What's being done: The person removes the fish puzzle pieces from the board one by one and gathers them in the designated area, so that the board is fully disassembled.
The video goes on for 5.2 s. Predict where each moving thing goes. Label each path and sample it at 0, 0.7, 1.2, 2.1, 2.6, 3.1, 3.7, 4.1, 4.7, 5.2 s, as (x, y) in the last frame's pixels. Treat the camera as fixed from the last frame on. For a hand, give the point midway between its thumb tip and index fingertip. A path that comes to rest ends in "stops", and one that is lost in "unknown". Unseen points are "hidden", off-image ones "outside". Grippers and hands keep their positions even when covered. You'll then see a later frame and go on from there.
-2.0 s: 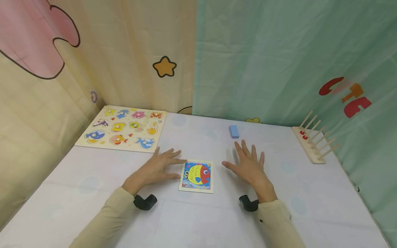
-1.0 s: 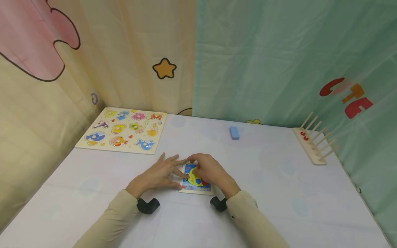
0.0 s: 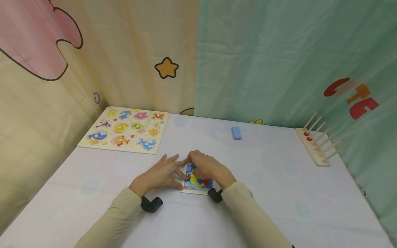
blue corner jigsaw piece: (190, 167) (190, 167) (190, 167) (190, 167) (190, 167) (191, 168) (212, 170) (229, 171) stops
right hand: (189, 169) (190, 169) (189, 169) (190, 168) (189, 167) (187, 165) (211, 167) (227, 168) stops

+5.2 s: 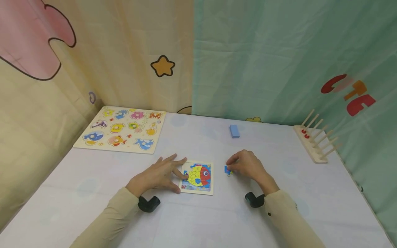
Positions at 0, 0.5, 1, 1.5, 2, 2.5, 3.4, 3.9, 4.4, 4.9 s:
yellow and blue edge jigsaw piece: (197, 168) (197, 168) (197, 168) (197, 168) (197, 167) (201, 166) (240, 170) stops
right hand: (227, 168) (207, 164) (193, 169) (193, 169) (194, 169) (202, 165) (240, 168) (241, 169) (241, 169) (211, 162)

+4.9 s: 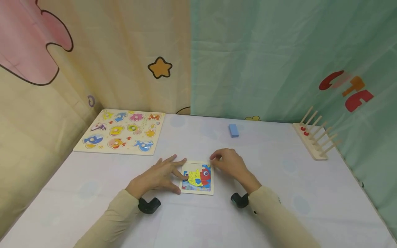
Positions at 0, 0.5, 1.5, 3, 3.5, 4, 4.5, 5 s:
fish-eye corner jigsaw piece: (207, 169) (207, 169) (206, 171) (250, 170) (253, 170) stops
right hand: (211, 162) (203, 165) (202, 165) (250, 169) (253, 171) (253, 170) (228, 166) (189, 176)

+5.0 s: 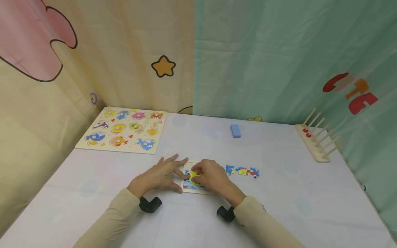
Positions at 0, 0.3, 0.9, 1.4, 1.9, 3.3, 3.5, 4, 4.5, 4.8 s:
fish-tail jigsaw piece: (189, 176) (189, 176) (189, 176) (189, 175) (190, 179) (229, 178) stops
left hand: (184, 186) (184, 185) (186, 175) unknown
right hand: (191, 176) (190, 177) (190, 177) (190, 177) (187, 183) (227, 178) (228, 179) (229, 181) (230, 183) (227, 179)

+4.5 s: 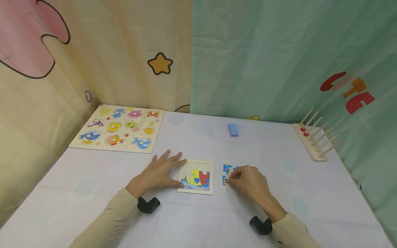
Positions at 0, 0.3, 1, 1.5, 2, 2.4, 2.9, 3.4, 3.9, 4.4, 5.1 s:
yellow fish-body jigsaw piece: (195, 176) (195, 176) (195, 176) (196, 174) (195, 174) (196, 173) (200, 172) (228, 175) (241, 179) stops
right hand: (228, 182) (225, 178) (195, 176) (195, 174) (195, 173) (194, 172) (199, 173) (226, 175) (242, 178) (241, 180) (231, 175)

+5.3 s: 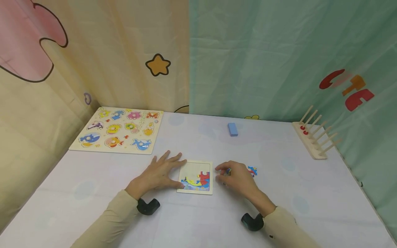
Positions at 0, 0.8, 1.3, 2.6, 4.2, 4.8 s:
red fish-mouth jigsaw piece: (204, 176) (205, 177) (205, 181) (236, 177) (252, 182) (253, 183)
right hand: (216, 175) (206, 179) (204, 182) (235, 177) (254, 184) (226, 181)

